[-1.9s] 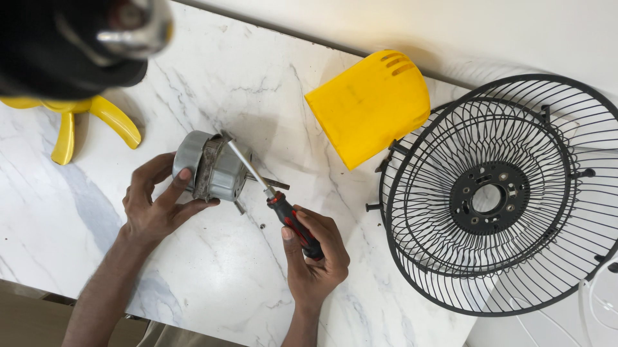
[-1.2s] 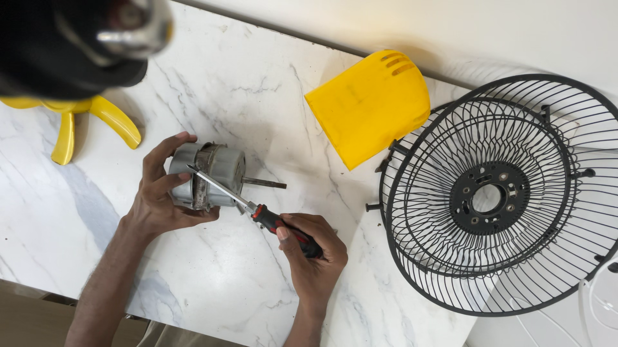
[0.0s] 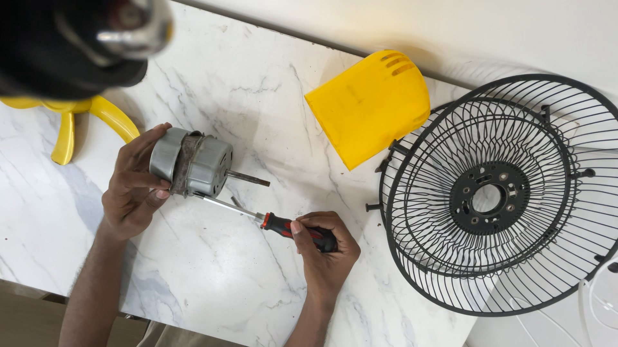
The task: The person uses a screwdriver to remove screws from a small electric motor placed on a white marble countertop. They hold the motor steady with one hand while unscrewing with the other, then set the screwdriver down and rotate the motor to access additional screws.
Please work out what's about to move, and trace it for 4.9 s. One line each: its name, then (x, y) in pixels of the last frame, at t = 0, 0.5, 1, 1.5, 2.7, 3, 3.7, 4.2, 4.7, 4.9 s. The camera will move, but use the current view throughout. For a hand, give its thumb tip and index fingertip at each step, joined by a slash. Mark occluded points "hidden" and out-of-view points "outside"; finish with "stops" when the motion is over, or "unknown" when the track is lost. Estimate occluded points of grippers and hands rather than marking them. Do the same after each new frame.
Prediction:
left hand: (171, 189)/(163, 182) (170, 190)/(165, 179) (180, 192)/(176, 185) (182, 199)/(177, 192) (183, 194)/(174, 187) (180, 188)/(171, 181) (179, 189)/(173, 180) (181, 193)/(172, 182) (184, 186)/(174, 193) (182, 185)/(174, 191)
right hand: (294, 221)/(302, 223) (295, 220)/(302, 222) (305, 220)/(310, 227) (302, 220)/(308, 225) (318, 236)/(330, 221) (321, 216)/(324, 212) (319, 226)/(327, 216) (323, 233)/(338, 216) (323, 229)/(340, 214) (322, 228)/(339, 214)

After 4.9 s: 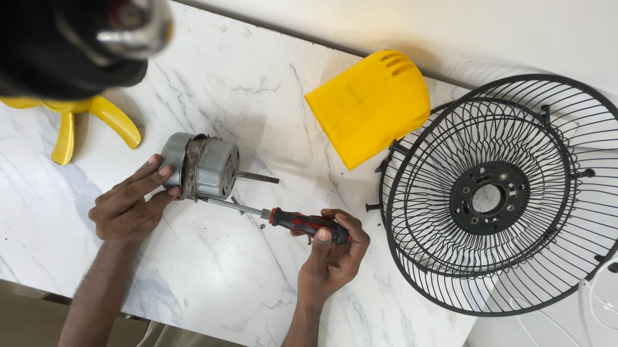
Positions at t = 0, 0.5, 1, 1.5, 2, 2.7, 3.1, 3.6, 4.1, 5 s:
right hand: (323, 229)/(339, 215) (333, 228)/(345, 216) (335, 233)/(339, 217) (321, 233)/(330, 219) (339, 232)/(341, 218) (317, 241)/(328, 233) (322, 243)/(342, 226) (329, 240)/(342, 222) (322, 251)/(328, 242) (321, 247)/(329, 237)

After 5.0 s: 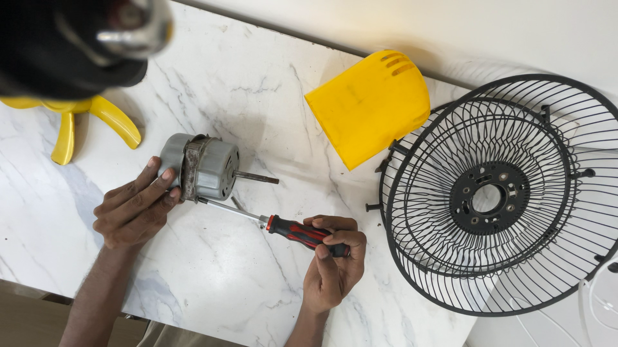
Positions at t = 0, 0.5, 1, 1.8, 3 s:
right hand: (321, 247)/(329, 237) (321, 241)/(329, 233) (317, 242)/(340, 230) (324, 236)/(349, 218) (302, 229)/(317, 225)

